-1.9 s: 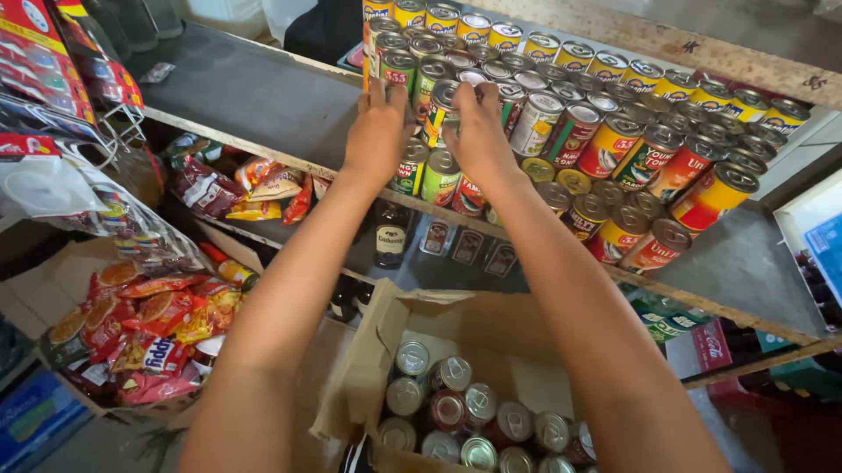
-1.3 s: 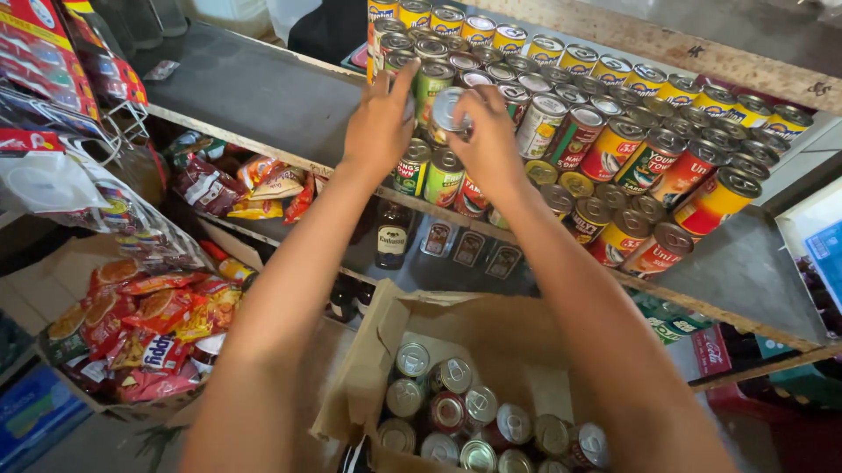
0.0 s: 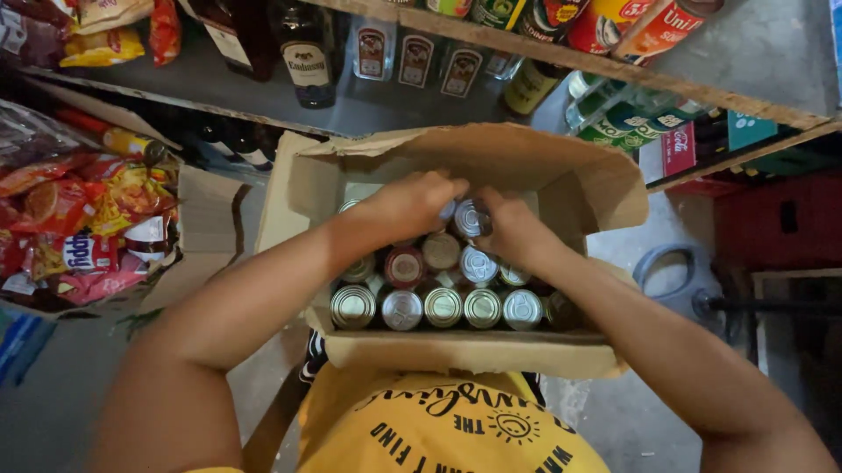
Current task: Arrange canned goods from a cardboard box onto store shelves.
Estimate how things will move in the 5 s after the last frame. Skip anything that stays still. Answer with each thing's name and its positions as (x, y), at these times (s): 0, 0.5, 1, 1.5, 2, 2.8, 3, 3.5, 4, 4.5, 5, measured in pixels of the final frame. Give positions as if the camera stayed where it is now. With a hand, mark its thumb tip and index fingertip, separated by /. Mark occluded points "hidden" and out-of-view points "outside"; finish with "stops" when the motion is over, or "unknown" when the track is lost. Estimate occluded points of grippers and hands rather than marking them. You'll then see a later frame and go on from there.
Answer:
orange Uni-Pak can: outside outside outside outside outside (572, 195) (544, 212) (522, 240) (518, 227) stops
yellow and red can: outside outside outside outside outside (606, 222) (567, 231) (554, 241) stops
red and yellow 555 can: outside outside outside outside outside outside outside outside outside outside (527, 2)
left hand: (436, 224)/(463, 189) (436, 235)/(450, 213) (474, 199)/(489, 157) outside outside (572, 226)/(589, 182) (546, 236)/(567, 187) (508, 252)/(519, 232) (629, 30)/outside outside outside
right hand: (475, 239)/(474, 199) (476, 240)/(473, 206) (503, 212)/(499, 177) outside outside (594, 242)/(621, 187) (575, 253)/(585, 207) (571, 255)/(562, 220) (697, 97)/(691, 61) outside outside

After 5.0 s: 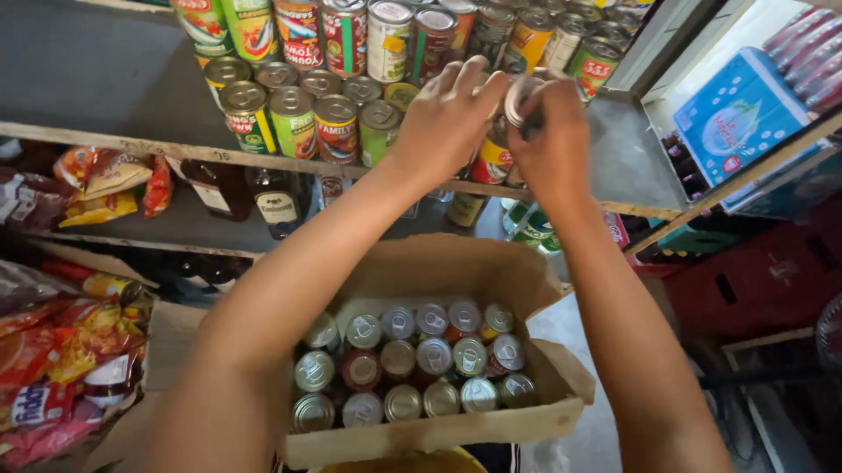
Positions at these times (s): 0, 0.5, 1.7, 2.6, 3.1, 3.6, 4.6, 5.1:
red and yellow 555 can: (427, 172) (370, 290) (325, 295) stops
dark green Young's Town can: (524, 105) (403, 285) (364, 295) stops
white and yellow can: (388, 41) (388, 41) (388, 41) (404, 88) (424, 274) (403, 284) (396, 290) (396, 290)
dark red Young's Town can: (430, 47) (430, 47) (430, 47) (456, 98) (459, 279) (431, 284) stops
red Young's Town sardine can: (300, 32) (300, 32) (300, 32) (300, 32) hidden hidden outside (316, 19)
red can with green stripe: (345, 35) (345, 35) (345, 35) (345, 35) (345, 35) (345, 35) (345, 35) (362, 42)
left hand: (479, 117)/(504, 75) (374, 304)/(367, 268) (360, 152)/(366, 126) (405, 118)/(410, 70) (430, 291)/(429, 251) (397, 304)/(407, 292) (295, 49)/outside (311, 54)/(320, 9)
right hand: (514, 123)/(532, 96) (403, 302)/(394, 260) (435, 136)/(418, 94) (451, 129)/(468, 107) (459, 299)/(451, 262) (431, 304)/(435, 267) (361, 60)/outside (363, 73)/(369, 47)

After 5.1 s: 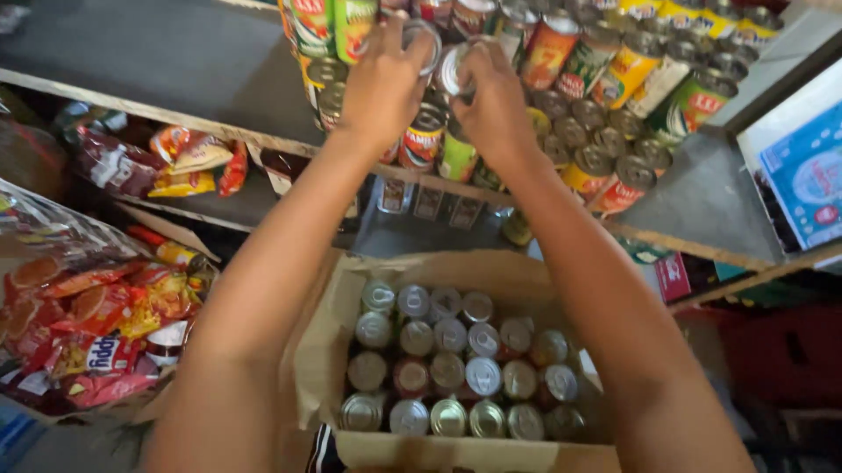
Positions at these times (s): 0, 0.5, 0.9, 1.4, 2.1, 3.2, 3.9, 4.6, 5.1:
red Young's Town sardine can: (418, 47) (539, 279) (552, 316) (529, 324) (546, 325) (546, 325) hidden hidden hidden
red can with green stripe: (458, 71) (581, 286) (577, 323) (554, 330) (580, 330) (580, 330) hidden hidden hidden
yellow-orange can: (626, 70) (626, 70) (626, 70) (626, 70) (626, 70) (672, 229) (549, 299) (523, 304) (523, 304)
green 555 can: (693, 105) (693, 105) (693, 105) (693, 105) (693, 105) (705, 251) (585, 305) (574, 311) (574, 311)
orange can with a 7 logo: (550, 51) (550, 51) (550, 51) (550, 51) (550, 51) (550, 51) (550, 51) (550, 51) (542, 80)
green Young's Town can: (588, 60) (588, 60) (588, 60) (588, 60) (588, 60) (588, 60) (588, 60) (588, 60) (578, 87)
left hand: (408, 80)/(426, 40) (554, 281)/(538, 240) (548, 328)/(561, 296) (524, 342)/(533, 327) (604, 209)/(623, 179) (674, 255)/(687, 208) (548, 305)/(558, 291) (569, 98)/(589, 51) (541, 104)/(556, 66)
right hand: (456, 102)/(469, 79) (583, 307)/(581, 250) (574, 332)/(576, 290) (545, 337)/(554, 314) (671, 223)/(678, 195) (701, 256)/(745, 237) (587, 317)/(593, 298) (630, 134)/(666, 80) (572, 117)/(600, 85)

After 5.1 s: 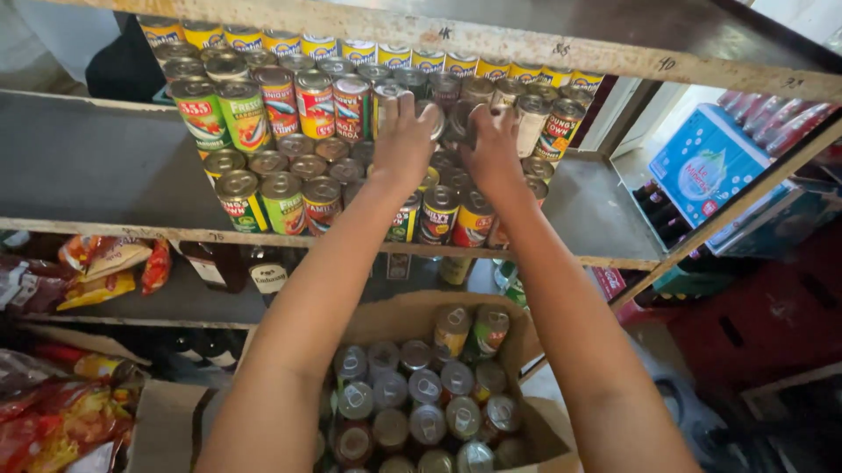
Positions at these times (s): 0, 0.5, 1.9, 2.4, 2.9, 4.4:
orange can with a 7 logo: (428, 121) (465, 226) (468, 353) stops
green Young's Town can: (462, 122) (521, 225) (506, 350) stops
red sardine can with green stripe: (351, 108) hidden (344, 99) (353, 119) hidden (479, 388)
green can with yellow stripe: (385, 105) (385, 105) (385, 105) (386, 123) (493, 263) (519, 385)
green 555 sardine can: (201, 114) (201, 114) (201, 114) (201, 114) hidden (160, 98)
left hand: (428, 143)/(432, 108) (473, 250)/(456, 214) (351, 141)/(352, 88) (349, 142)/(354, 107) unknown
right hand: (460, 149)/(475, 118) (502, 239)/(536, 205) (414, 170)/(412, 119) (392, 148)/(395, 126) (504, 290)/(504, 242) (278, 191)/(244, 128)

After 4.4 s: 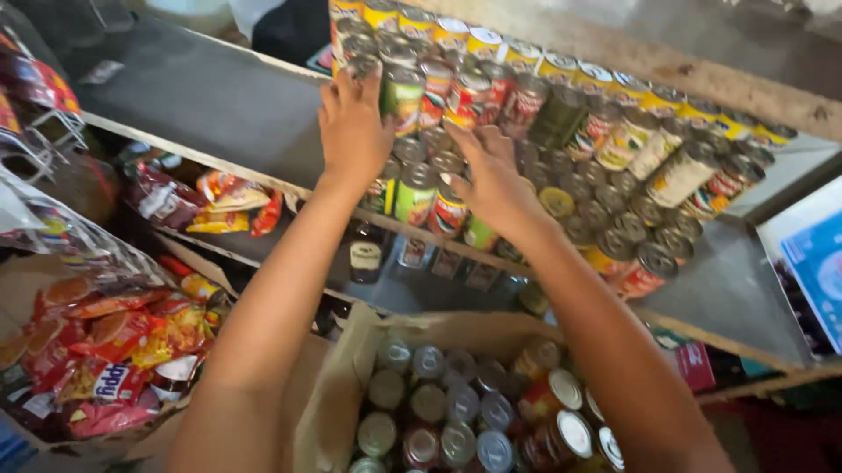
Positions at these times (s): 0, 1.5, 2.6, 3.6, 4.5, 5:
green 555 sardine can: (362, 79) outside outside stops
light green Fresca can: (403, 100) outside outside stops
cream-label can: (684, 172) hidden (690, 167) (507, 350) (471, 346) (467, 338)
black and orange Young's Town can: (721, 185) hidden (726, 186) (561, 329) (515, 351) (500, 353)
left hand: (392, 121)/(382, 70) outside (683, 205)/(720, 160) (511, 368)/(510, 334) (466, 371)/(474, 337) (463, 364)/(475, 339)
right hand: (455, 184)/(451, 122) outside (721, 208)/(758, 180) (556, 349)/(566, 297) (509, 369)/(513, 325) (491, 366)/(495, 327)

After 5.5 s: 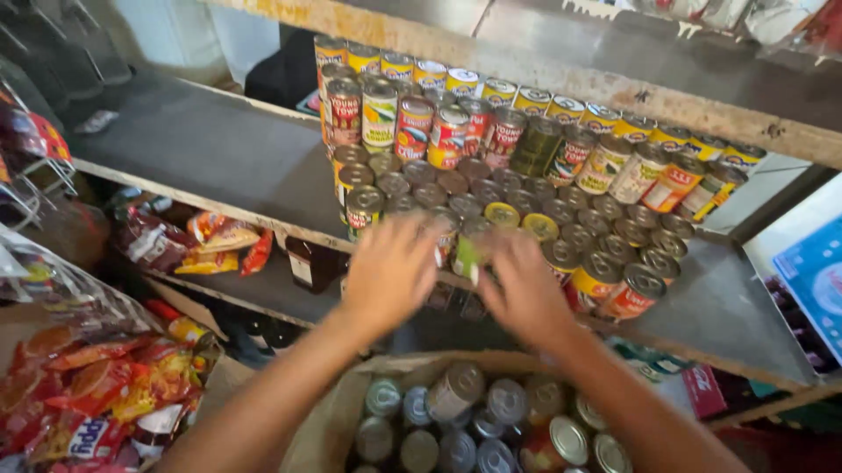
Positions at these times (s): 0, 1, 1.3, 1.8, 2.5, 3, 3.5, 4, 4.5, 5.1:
red can with fish picture: (413, 127) (452, 225) (474, 425) (484, 438) (471, 450) stops
red, yellow and white can: (449, 135) (519, 229) (535, 432) (518, 447) (512, 449) stops
maroon Young's Town can: (343, 112) (343, 112) (343, 112) (343, 112) (343, 112) (343, 112) (333, 115) (371, 157) outside outside
white and yellow-green can: (379, 114) (379, 114) (379, 114) (379, 114) (379, 114) (379, 114) (375, 135) (430, 188) outside outside
left hand: (433, 268)/(442, 227) (461, 255)/(443, 230) (488, 458)/(477, 408) (490, 449)/(490, 402) (455, 415)/(448, 389) (372, 182)/(361, 150) (339, 148)/(326, 105) (376, 189)/(346, 161) outside/(471, 452) outside
right hand: (481, 279)/(477, 245) (515, 266)/(547, 211) (546, 461)/(538, 390) (529, 469)/(522, 425) (527, 454)/(522, 420) (472, 228)/(466, 192) (378, 154)/(377, 118) (423, 218)/(437, 171) outside/(531, 459) outside

